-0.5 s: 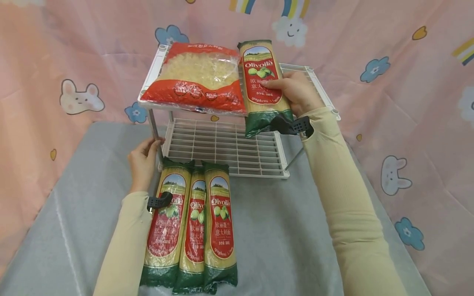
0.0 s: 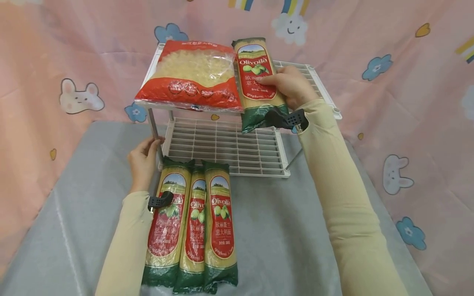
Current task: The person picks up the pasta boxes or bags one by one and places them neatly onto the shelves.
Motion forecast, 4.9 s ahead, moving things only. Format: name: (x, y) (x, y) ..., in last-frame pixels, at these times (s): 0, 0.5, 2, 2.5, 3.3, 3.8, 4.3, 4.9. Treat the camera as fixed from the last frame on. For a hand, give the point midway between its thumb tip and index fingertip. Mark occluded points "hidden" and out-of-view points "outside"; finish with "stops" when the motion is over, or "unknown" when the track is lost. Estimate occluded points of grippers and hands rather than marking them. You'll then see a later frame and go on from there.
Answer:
right hand: (265, 81) (268, 85) (299, 110) (301, 135) (264, 187) (254, 203) (247, 209) (243, 212)

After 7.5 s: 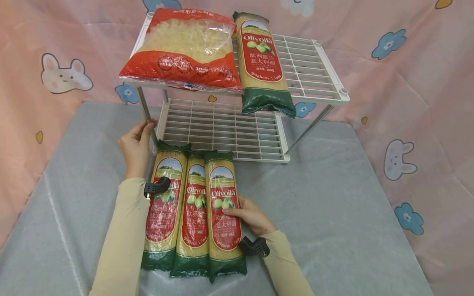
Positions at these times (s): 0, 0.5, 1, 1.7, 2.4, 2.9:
green Olivoilà spaghetti pack: (224, 213) (225, 213) (228, 215) (255, 217) (285, 215) (309, 213)
right hand: (229, 207) (230, 208) (234, 211) (261, 211) (291, 206) (316, 205)

